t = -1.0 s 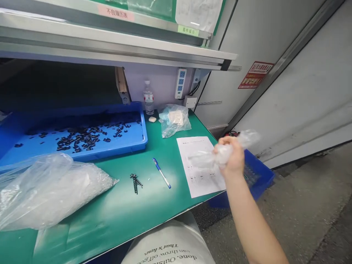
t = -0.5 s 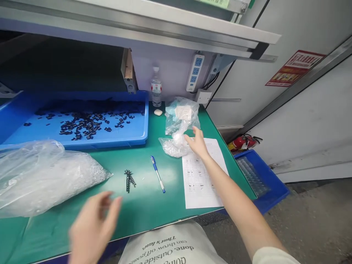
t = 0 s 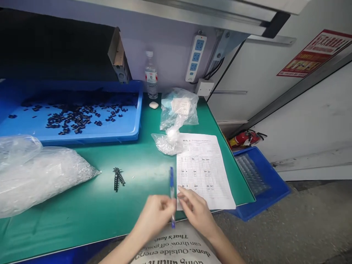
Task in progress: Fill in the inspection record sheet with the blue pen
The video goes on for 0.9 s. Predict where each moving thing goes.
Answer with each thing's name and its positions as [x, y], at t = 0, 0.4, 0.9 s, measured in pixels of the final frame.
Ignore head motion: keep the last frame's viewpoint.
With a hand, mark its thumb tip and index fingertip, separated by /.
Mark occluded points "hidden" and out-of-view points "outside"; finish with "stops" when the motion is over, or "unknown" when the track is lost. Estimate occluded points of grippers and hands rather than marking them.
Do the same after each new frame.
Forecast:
blue pen: [172, 197] [208, 212] [266, 201]
left hand: [174, 197]/[165, 215] [195, 222]/[185, 209] [193, 211]/[181, 226]
right hand: [183, 199]/[176, 188] [195, 200]/[192, 214] [241, 184]/[234, 194]

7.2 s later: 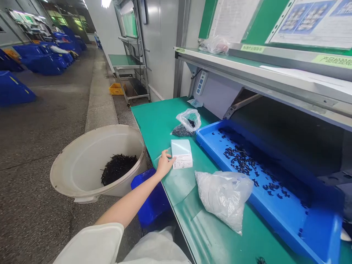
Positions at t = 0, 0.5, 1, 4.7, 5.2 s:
bunch of black plastic strips: [261, 260] outside outside outside outside
small white and blue label slip: [181, 153] [182, 154] [182, 156] [182, 167] [182, 167]

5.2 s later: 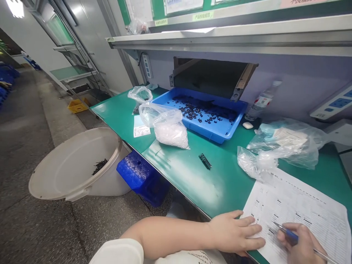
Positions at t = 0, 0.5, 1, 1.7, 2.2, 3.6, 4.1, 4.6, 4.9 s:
blue pen: [305, 243] [296, 238] [294, 236] outside outside outside [320, 262] [298, 247] outside
left hand: [251, 256]/[261, 240] [258, 246]/[263, 241] [256, 244]/[262, 240] [256, 247]/[268, 239] [255, 245]/[268, 239] [255, 248]/[266, 240] unknown
right hand: [289, 215]/[284, 226] [278, 216]/[283, 230] [276, 215]/[281, 228] [297, 228]/[299, 247] [305, 234]/[306, 255] [288, 223]/[291, 240] unknown

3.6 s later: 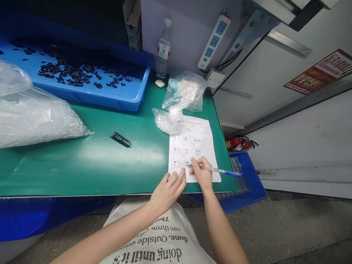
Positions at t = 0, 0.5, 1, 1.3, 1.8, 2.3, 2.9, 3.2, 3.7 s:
blue pen: [215, 170] [206, 169] [198, 168] [213, 168] [213, 165] [211, 165] [215, 164] hidden hidden

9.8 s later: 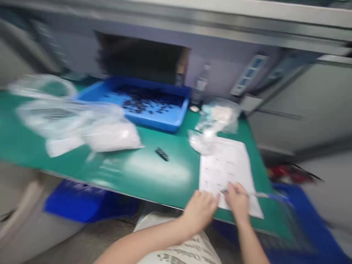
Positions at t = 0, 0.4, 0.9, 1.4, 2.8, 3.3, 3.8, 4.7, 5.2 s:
blue pen: hidden [254, 196] [254, 197] [255, 196] [273, 203] [272, 202] [272, 202] [273, 202] [289, 210]
left hand: [216, 215]/[221, 196] [211, 214]/[223, 196] [211, 213]/[222, 197] [211, 216]/[222, 197] [220, 221]/[232, 198] [219, 220]/[231, 199] [220, 221]/[231, 199] [220, 222]/[231, 199] [218, 219]/[233, 199]

